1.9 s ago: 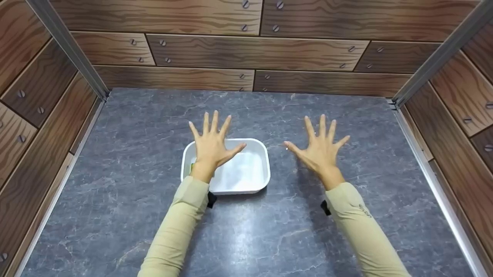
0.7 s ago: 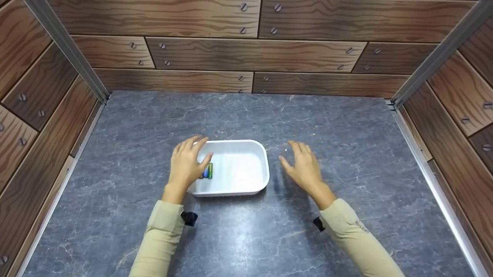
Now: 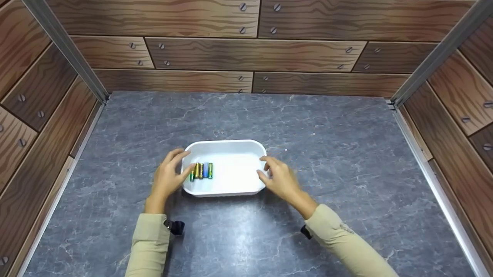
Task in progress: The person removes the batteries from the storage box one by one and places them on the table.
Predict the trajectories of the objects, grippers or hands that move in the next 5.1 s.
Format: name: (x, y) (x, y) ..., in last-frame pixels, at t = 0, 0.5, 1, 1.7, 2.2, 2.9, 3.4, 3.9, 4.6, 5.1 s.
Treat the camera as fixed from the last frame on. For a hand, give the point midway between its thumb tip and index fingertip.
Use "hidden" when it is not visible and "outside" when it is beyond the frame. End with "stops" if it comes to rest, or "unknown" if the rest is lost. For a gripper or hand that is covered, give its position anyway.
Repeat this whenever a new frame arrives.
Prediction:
green and gold battery: (210, 171) (210, 171) (210, 171) (210, 171) (210, 171) (218, 167) (220, 167) (224, 165) (229, 164) (240, 163)
right hand: (266, 169) (251, 174) (238, 178) (229, 174) (231, 171) (229, 173) (230, 173) (233, 171) (236, 169) (247, 168)

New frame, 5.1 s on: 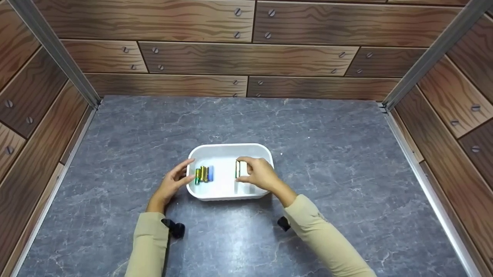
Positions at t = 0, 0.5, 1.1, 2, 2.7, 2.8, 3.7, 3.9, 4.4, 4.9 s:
green and gold battery: (237, 169) (254, 170) (274, 170) (280, 174) stops
right hand: (243, 173) (259, 173) (278, 173) (284, 178) (284, 177) (284, 177) (281, 168) (275, 169) (258, 171) (246, 175)

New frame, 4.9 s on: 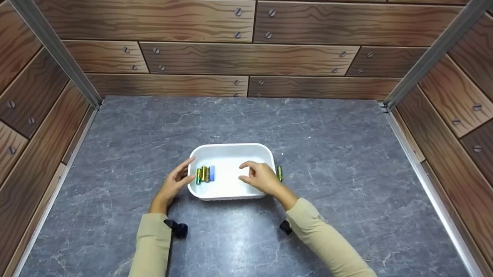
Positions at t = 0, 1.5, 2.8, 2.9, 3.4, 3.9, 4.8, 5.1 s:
light blue battery: (212, 173) (212, 173) (215, 174) (215, 174) (218, 173) (224, 172) (240, 168) (246, 167)
right hand: (247, 175) (221, 175) (223, 179) (223, 179) (225, 176) (230, 175) (246, 171) (252, 171)

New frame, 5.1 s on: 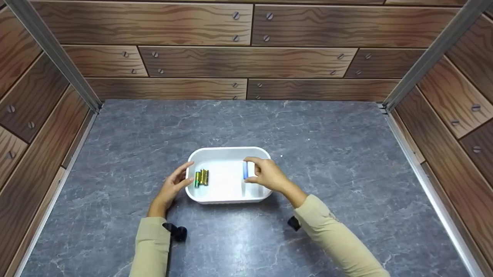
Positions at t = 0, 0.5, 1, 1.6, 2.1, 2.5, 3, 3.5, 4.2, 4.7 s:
light blue battery: (245, 170) (256, 170) (266, 169) (274, 171) (279, 172) (281, 174) (283, 177) (285, 177) stops
right hand: (251, 174) (261, 173) (270, 172) (278, 173) (284, 175) (286, 177) (288, 180) stops

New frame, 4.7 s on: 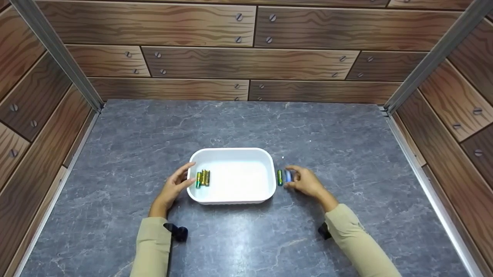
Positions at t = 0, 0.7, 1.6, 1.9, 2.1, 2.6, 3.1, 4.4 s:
right hand: (291, 178) (287, 175) (271, 175) (264, 177) (259, 178) (249, 183) (241, 185) (223, 187)

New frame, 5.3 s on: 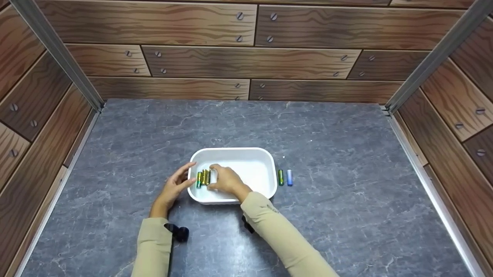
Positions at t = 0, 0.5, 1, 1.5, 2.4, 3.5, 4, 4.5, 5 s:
gold and black battery: (208, 178) (208, 178) (209, 178) (211, 177) (219, 175) (231, 174) (241, 172) (253, 170) (262, 169)
right hand: (218, 181) (217, 181) (219, 182) (219, 182) (227, 180) (239, 178) (248, 177) (259, 175) (268, 173)

